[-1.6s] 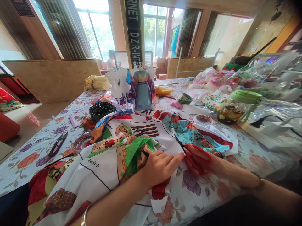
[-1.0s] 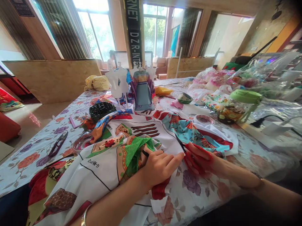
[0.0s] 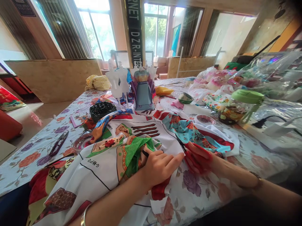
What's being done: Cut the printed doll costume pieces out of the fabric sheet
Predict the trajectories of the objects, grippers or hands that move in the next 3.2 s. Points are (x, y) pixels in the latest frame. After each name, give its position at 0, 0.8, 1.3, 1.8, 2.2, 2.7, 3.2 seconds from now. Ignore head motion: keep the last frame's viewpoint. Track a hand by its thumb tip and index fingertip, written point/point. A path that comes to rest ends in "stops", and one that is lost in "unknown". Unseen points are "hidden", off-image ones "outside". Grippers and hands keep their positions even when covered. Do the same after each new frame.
left hand: (179, 159)/(181, 156) (179, 159)/(181, 156) (179, 160)/(182, 157) (180, 159)/(182, 157) (175, 148)/(172, 140) (171, 145)/(173, 145) (172, 145)/(173, 145)

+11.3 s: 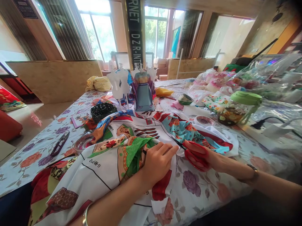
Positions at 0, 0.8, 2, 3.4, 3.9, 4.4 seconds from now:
left hand: (171, 150)/(179, 148) (172, 150)/(179, 148) (171, 145)/(170, 149) stops
right hand: (187, 143)/(196, 161) (185, 141)/(197, 162) (186, 145)/(193, 172) (185, 147)/(196, 172) (184, 145)/(191, 171) (184, 145)/(193, 170)

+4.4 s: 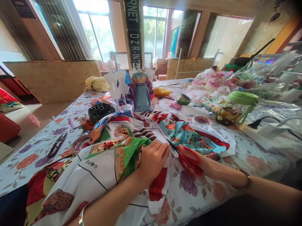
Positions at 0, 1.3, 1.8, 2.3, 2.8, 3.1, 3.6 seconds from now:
printed fabric sheet: (126, 158) (126, 158) (127, 158) (127, 159) (127, 158) (128, 157) (141, 157)
left hand: (168, 146)/(168, 149) (168, 146)/(168, 149) (168, 146)/(167, 150) (169, 146)/(168, 150) (169, 148)/(166, 153) (164, 145)/(162, 144) unknown
right hand: (181, 146)/(189, 170) (180, 143)/(186, 166) (175, 140)/(185, 162) (176, 140)/(187, 162) (175, 138)/(182, 160) (178, 140)/(185, 166) (184, 139)/(184, 164)

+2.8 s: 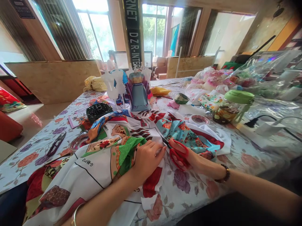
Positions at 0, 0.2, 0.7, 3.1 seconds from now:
printed fabric sheet: (123, 156) (124, 156) (135, 156) (122, 156)
left hand: (164, 147)/(161, 151) (159, 144)/(158, 143) unknown
right hand: (169, 137)/(177, 158) (172, 140)/(178, 165) (178, 138)/(178, 162) unknown

